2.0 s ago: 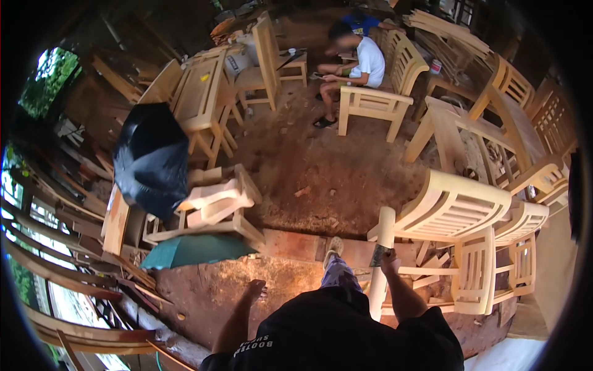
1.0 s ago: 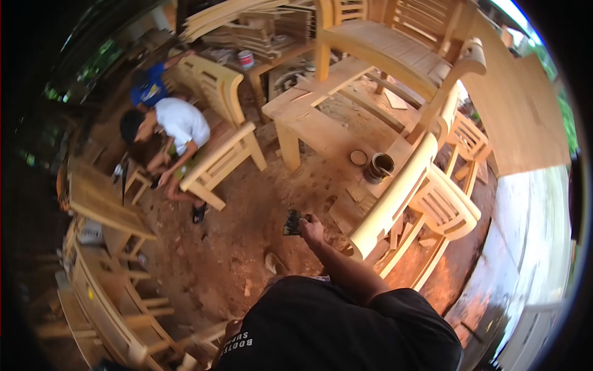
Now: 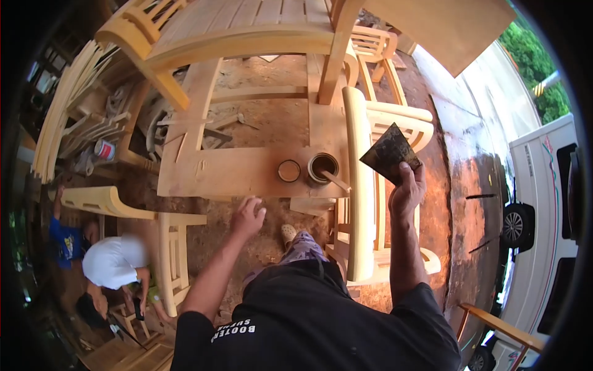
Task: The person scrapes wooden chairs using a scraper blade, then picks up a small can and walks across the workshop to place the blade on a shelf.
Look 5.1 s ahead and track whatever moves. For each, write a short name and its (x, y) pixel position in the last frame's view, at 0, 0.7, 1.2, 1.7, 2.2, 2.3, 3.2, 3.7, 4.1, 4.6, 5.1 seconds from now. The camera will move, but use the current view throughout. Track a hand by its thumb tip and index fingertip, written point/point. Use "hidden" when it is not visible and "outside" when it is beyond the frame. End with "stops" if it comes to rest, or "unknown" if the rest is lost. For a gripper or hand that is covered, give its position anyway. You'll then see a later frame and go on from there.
square metal scraper blade: (390, 154) (413, 198) (410, 197) (406, 196) (395, 185) (383, 179) (177, 198) (142, 213) (142, 217) (141, 226) (144, 223)
small yellow-labelled tin can with stir stick: (322, 170) (322, 170) (322, 170) (326, 172) (307, 175) (287, 181) (255, 280) (245, 314) (262, 306) (277, 307) (262, 307)
round tin lid: (289, 171) (288, 169) (326, 163) (327, 168) (307, 172) (284, 178) (248, 286) (237, 321) (255, 317) (272, 320) (256, 320)
left hand: (263, 211)/(258, 202) (291, 180)/(287, 163) (326, 175)/(329, 148) (321, 188)/(336, 151) (307, 189)/(311, 155) (289, 195)/(286, 161) (212, 309)/(193, 316) (238, 311)/(230, 327) (250, 306)/(255, 324) (264, 307)/(274, 329) (251, 303)/(258, 329)
right hand: (405, 166)/(404, 160) (424, 208)/(425, 202) (419, 208)/(421, 201) (416, 205)/(416, 200) (406, 192)/(406, 186) (395, 186)/(394, 179) (183, 195)/(181, 190) (142, 203)/(140, 204) (139, 206)/(140, 207) (139, 214)/(139, 214) (142, 212)/(141, 213)

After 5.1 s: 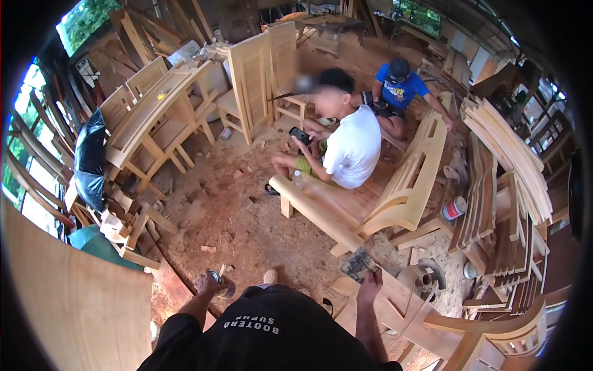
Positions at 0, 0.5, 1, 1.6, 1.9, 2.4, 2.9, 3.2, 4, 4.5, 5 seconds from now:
square metal scraper blade: (358, 264) (359, 262) (362, 261) (361, 275) (359, 286) (457, 298) (391, 305) (391, 308) (407, 299) (392, 297) (369, 280)
small yellow-labelled tin can with stir stick: (221, 285) (226, 289) (228, 297) (216, 294) (218, 289) (221, 280) (233, 281) (237, 278) (222, 279) (230, 293) (226, 301)
round tin lid: (213, 277) (218, 280) (219, 288) hidden hidden hidden (228, 270) (232, 269) (216, 275) (221, 283) (218, 295)
left hand: (228, 288)/(205, 269) (232, 290)/(208, 270) (233, 296)/(210, 276) (232, 298)/(212, 277) (228, 294)/(209, 272) (232, 288)/(213, 265) (241, 284)/(225, 261) (242, 281)/(225, 256) (232, 286)/(213, 264) (235, 293)/(217, 272) (232, 302)/(210, 283)
right hand: (367, 271)/(367, 268) (367, 267)/(369, 265) (371, 268)/(372, 264) (369, 279)/(370, 278) (367, 290)/(366, 289) (455, 309)/(457, 307) (386, 312)/(394, 310) (380, 317)/(397, 314) (407, 308)/(407, 308) (396, 301)/(394, 301) (376, 285)/(374, 287)

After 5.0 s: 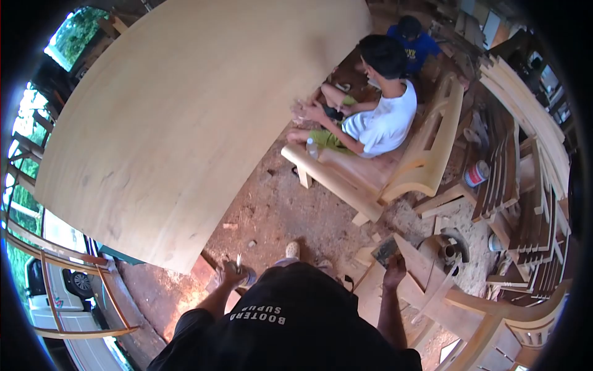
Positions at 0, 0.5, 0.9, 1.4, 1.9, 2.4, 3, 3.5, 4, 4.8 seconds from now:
square metal scraper blade: (386, 251) (378, 245) (376, 249) (375, 247) (364, 243) (321, 206) (266, 161) (255, 112) (259, 87) (275, 54)
small yellow-labelled tin can with stir stick: (243, 276) (240, 277) (243, 271) (241, 274) (235, 273) (217, 256) (192, 227) (190, 191) (200, 126) (248, 53)
round tin lid: (234, 271) (231, 271) (232, 264) (231, 266) (224, 266) (207, 251) (184, 224) (182, 188) (193, 124) (247, 52)
left hand: (248, 277)/(226, 259) (246, 277)/(222, 261) (248, 273)/(222, 256) (246, 276)/(222, 258) (238, 272)/(217, 259) (221, 255)/(200, 246) (195, 225)/(178, 221) (192, 188)/(175, 185) (201, 125)/(189, 120) (248, 57)/(251, 48)
right hand: (394, 257)/(392, 259) (384, 251)/(383, 253) (385, 252)/(384, 257) (383, 252)/(382, 256) (371, 247)/(372, 248) (328, 208)/(331, 211) (271, 161)/(276, 164) (258, 112)/(262, 113) (261, 88)/(265, 88) (275, 55)/(276, 56)

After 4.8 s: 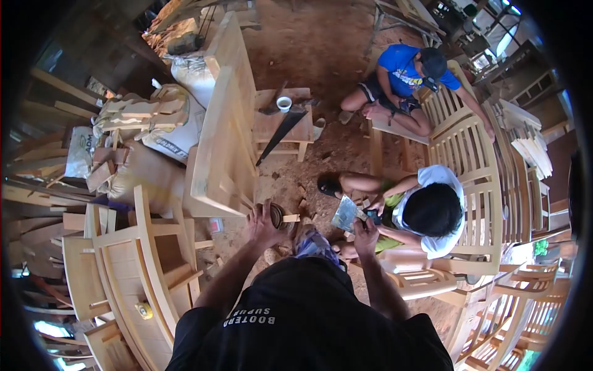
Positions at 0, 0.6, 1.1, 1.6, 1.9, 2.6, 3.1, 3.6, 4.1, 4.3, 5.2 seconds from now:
square metal scraper blade: (347, 214) (365, 145) (367, 113) (360, 80) (364, 68) (386, 52) (376, 38) (352, 11) (360, 16) (373, 18) (417, 29)
small yellow-labelled tin can with stir stick: (275, 217) (295, 132) (301, 91) (297, 79) (308, 71) (324, 49) (297, 43) (292, 26) (314, 14) (338, 8) (403, 15)
round tin lid: (272, 215) (292, 131) (296, 86) (292, 74) (301, 67) (316, 45) (294, 38) (288, 22) (311, 11) (335, 4) (402, 13)
left hand: (286, 228)/(268, 199) (306, 144)/(288, 119) (306, 95)/(292, 77) (301, 80)/(286, 66) (312, 72)/(296, 61) (327, 51)/(310, 39) (303, 42)/(289, 33) (295, 26)/(283, 20) (315, 15)/(311, 9) (338, 8)/(336, 3) (401, 15)/(405, 13)
right hand: (355, 221)/(356, 222) (374, 151)/(372, 152) (373, 118)/(371, 120) (367, 82)/(366, 83) (371, 70)/(370, 72) (391, 53)/(390, 55) (381, 40)/(381, 42) (357, 12)/(357, 15) (364, 17)/(364, 20) (375, 19)/(375, 21) (418, 29)/(419, 32)

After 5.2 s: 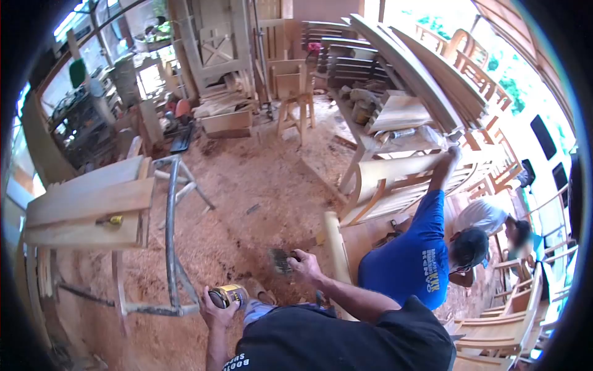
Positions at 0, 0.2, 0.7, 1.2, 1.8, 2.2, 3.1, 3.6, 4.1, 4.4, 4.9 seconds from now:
square metal scraper blade: (282, 261) (268, 229) (294, 170) (271, 112) (221, 85) (182, 88) (106, 115) (94, 123) (76, 116) (73, 107) (80, 92)
small yellow-labelled tin can with stir stick: (231, 298) (217, 260) (217, 181) (213, 124) (174, 99) (144, 97) (94, 137) (74, 140) (64, 144) (61, 147) (57, 139)
round tin lid: (217, 299) (203, 258) (208, 178) (206, 125) (171, 101) (142, 98) (92, 140) (72, 143) (61, 147) (59, 149) (55, 141)
left hand: (236, 304)/(206, 287) (221, 268)/(197, 245) (221, 187)/(205, 169) (218, 127)/(200, 119) (179, 99)/(166, 98) (150, 95)/(137, 98) (97, 136)/(87, 142) (76, 139)/(69, 144) (65, 144)/(59, 148) (62, 147)/(57, 149) (57, 141)/(54, 140)
right hand: (289, 259)/(289, 255) (275, 229)/(278, 226) (298, 169)/(300, 171) (277, 110)/(276, 111) (225, 82)/(223, 83) (183, 84)/(184, 86) (107, 112)/(107, 113) (96, 119)/(96, 120) (78, 114)/(78, 114) (75, 105)/(74, 104) (80, 93)/(80, 92)

